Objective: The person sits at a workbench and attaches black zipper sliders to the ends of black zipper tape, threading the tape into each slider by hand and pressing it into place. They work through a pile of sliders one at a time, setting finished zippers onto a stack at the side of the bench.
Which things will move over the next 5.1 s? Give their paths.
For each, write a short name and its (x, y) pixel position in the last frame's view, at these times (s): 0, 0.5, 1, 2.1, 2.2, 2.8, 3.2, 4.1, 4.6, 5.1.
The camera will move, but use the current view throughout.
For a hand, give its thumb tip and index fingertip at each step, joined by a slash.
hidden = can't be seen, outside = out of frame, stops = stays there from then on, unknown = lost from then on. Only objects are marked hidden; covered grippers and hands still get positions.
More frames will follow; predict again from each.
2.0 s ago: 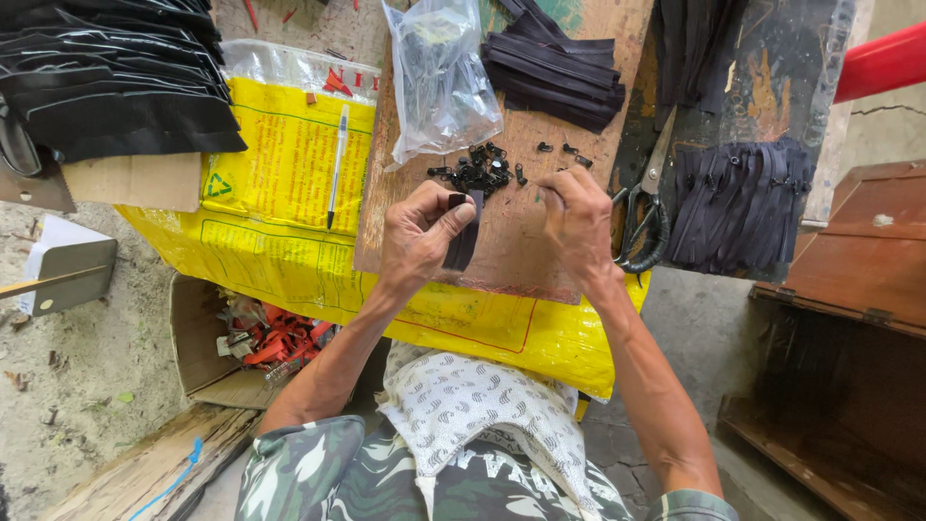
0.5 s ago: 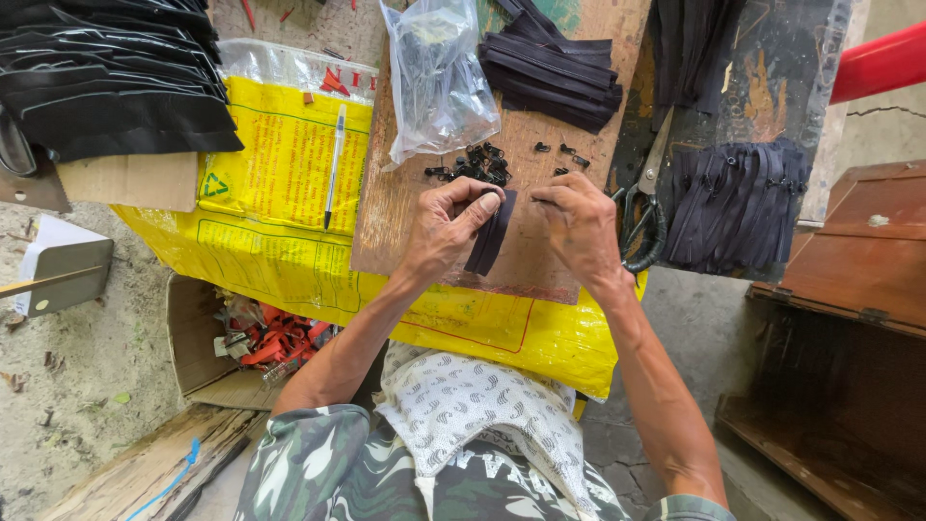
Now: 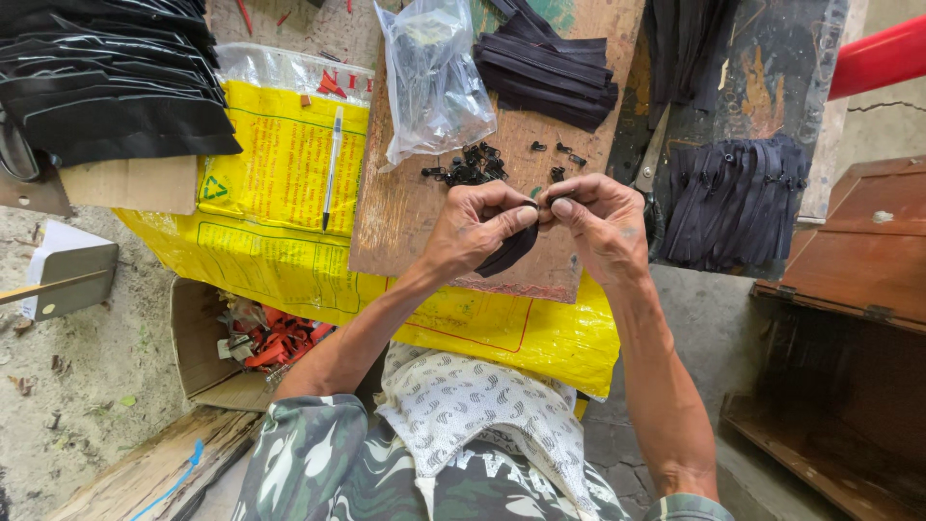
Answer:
black zipper tape: (512, 249) (516, 252) (519, 239) (538, 237) (538, 238) (535, 236) (528, 246) stops
black zipper slider: (544, 214) (545, 212) (543, 193) (544, 209) stops
right hand: (561, 206)/(559, 191) (558, 211)/(555, 197) (553, 199)/(559, 173) (556, 223)/(561, 177) stops

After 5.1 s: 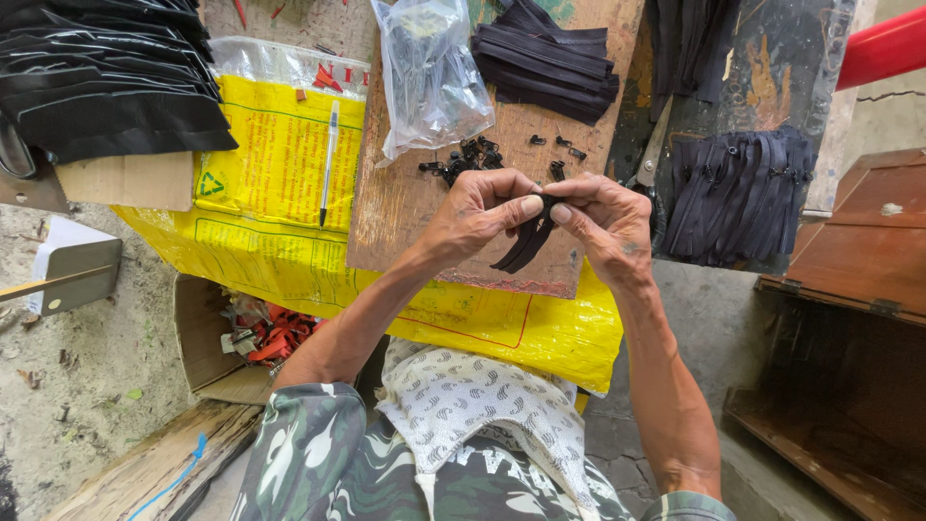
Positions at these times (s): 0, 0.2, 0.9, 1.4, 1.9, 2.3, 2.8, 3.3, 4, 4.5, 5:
black zipper tape: (528, 242) (534, 239) (544, 234) (542, 226) (531, 217) (536, 207) (592, 230) hidden hidden hidden hidden
left hand: (535, 203)/(541, 205) (538, 205)/(540, 208) (544, 198)/(551, 201) (538, 188)/(544, 190) (535, 175)/(535, 186) (540, 161)/(538, 177) (539, 176)/(541, 164) (515, 185)/(516, 173) (511, 180)/(514, 171) (517, 178)/(520, 169) (521, 180)/(524, 171)
right hand: (552, 213)/(553, 191) (554, 212)/(554, 192) (562, 199)/(573, 194) (565, 195)/(579, 180) (541, 205)/(546, 188) (553, 196)/(556, 191) (594, 214)/(620, 187) (705, 173)/(734, 150) (579, 73)/(584, 46) (588, 85)/(600, 63) (559, 82)/(570, 62)

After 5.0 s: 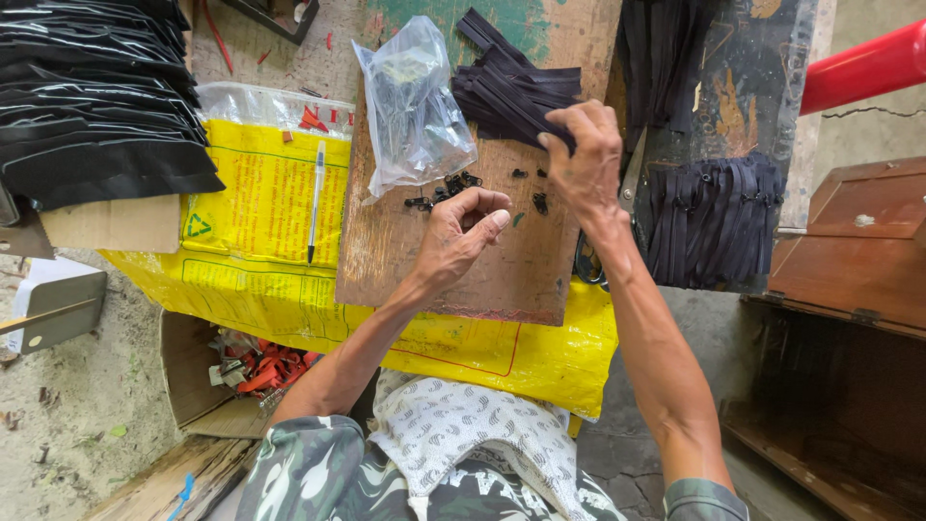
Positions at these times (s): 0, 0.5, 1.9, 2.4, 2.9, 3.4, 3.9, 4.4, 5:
black zipper tape: hidden (506, 112) (519, 231) (506, 242) (438, 238) (459, 228) (501, 250) (507, 262) (506, 261)
black zipper slider: hidden hidden hidden hidden hidden hidden (551, 199) (534, 217) (529, 220)
left hand: (506, 216)/(508, 206) (498, 212)/(501, 202) (523, 210)/(521, 205) (518, 220)/(517, 214) (447, 197)/(441, 201) (463, 204)/(465, 205) (507, 217)/(512, 213) (522, 223)/(528, 226) (520, 225)/(522, 227)
right hand: (536, 125)/(545, 108) (508, 112)/(514, 99) (536, 210)/(535, 205) (541, 198)/(530, 198) (492, 185)/(487, 180) (510, 196)/(512, 189) (568, 197)/(560, 185) (546, 216)/(544, 201) (533, 222)/(532, 211)

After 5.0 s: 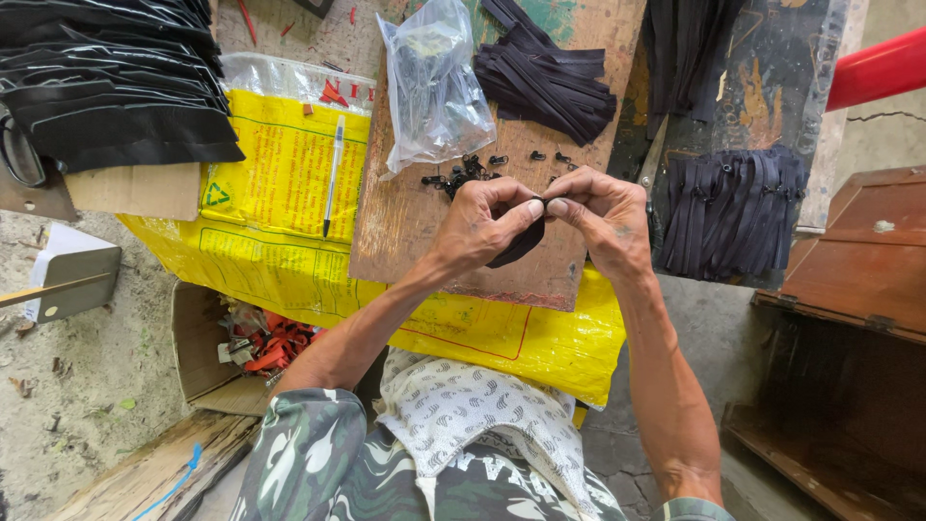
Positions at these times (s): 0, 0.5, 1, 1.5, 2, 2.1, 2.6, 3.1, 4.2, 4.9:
black zipper tape: (521, 243) (533, 227) (541, 231) (537, 238) stops
black zipper slider: (546, 203) (537, 183) (544, 205) (544, 209) (545, 212) (545, 212) (551, 215) stops
right hand: (550, 205)/(549, 193) (549, 201)/(554, 180) (559, 225)/(569, 189) (560, 229)/(566, 190) (557, 233)/(562, 189) (560, 235)/(562, 191) (555, 232)/(551, 215) (557, 218)/(557, 194) stops

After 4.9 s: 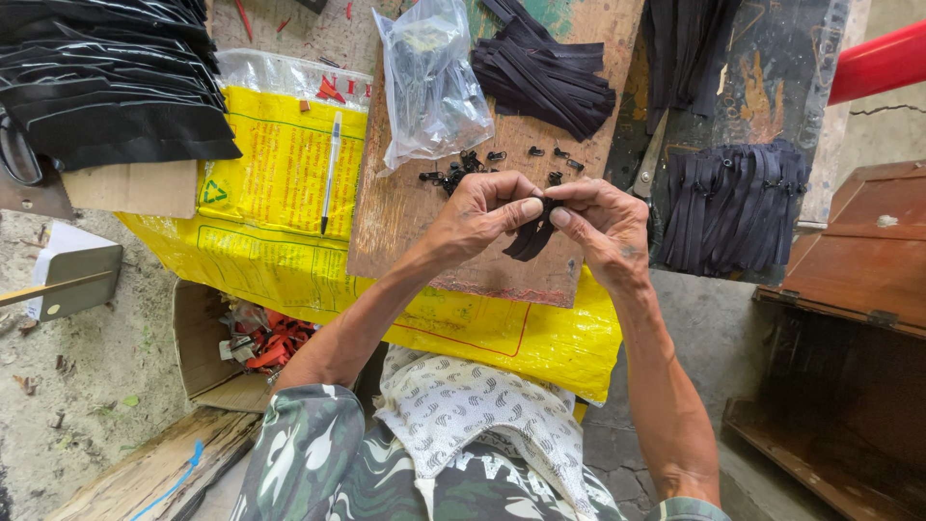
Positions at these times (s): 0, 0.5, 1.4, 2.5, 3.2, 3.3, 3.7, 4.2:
black zipper tape: (531, 237) (535, 234) (541, 215) (536, 239) hidden hidden hidden hidden
black zipper slider: (550, 204) (551, 208) (555, 180) hidden hidden hidden hidden hidden
left hand: (535, 205)/(540, 211) (543, 206)/(540, 213) (538, 191)/(541, 194) (533, 175)/(535, 190) (519, 198)/(523, 193) (514, 199)/(518, 193) (513, 196)/(516, 191) (511, 192)/(514, 187)
right hand: (553, 215)/(554, 192) (554, 207)/(555, 203) (565, 204)/(584, 195) (555, 209)/(552, 206) (699, 188)/(727, 173) (698, 191)/(721, 173) (613, 137)/(617, 127) (584, 133)/(595, 122)

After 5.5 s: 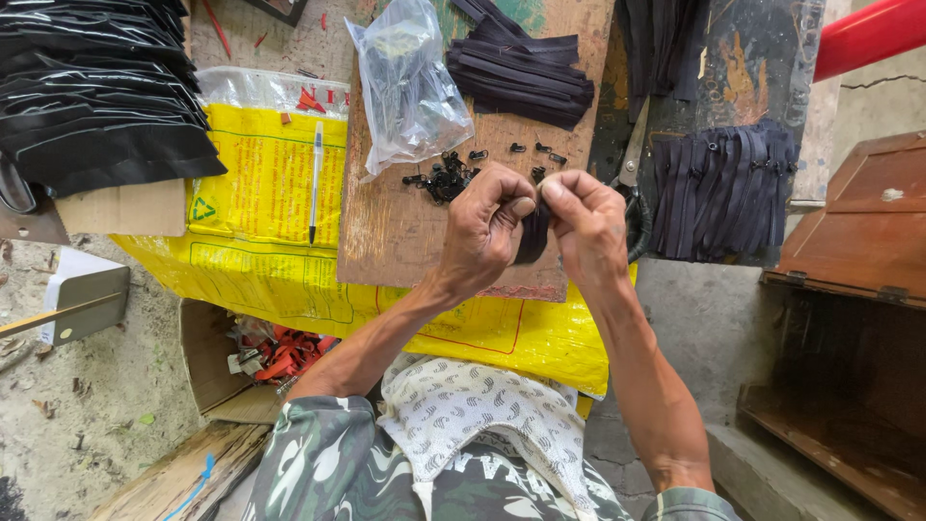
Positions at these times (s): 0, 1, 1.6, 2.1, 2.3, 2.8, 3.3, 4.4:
black zipper tape: (534, 233) (447, 203) (472, 212) (496, 226) (506, 231) (507, 242) (506, 244) (521, 227)
left hand: (533, 199)/(530, 197) (447, 184)/(447, 185) (474, 194)/(475, 195) (500, 199)/(505, 195) (513, 204)/(520, 198) (518, 207)/(525, 211) (518, 208)/(524, 211) (515, 207)/(517, 211)
right hand: (549, 186)/(545, 185) (488, 155)/(470, 148) (518, 162)/(507, 156) (538, 189)/(537, 174) (567, 176)/(561, 161) (543, 198)/(540, 185) (539, 204)/(535, 193) (538, 222)/(543, 172)

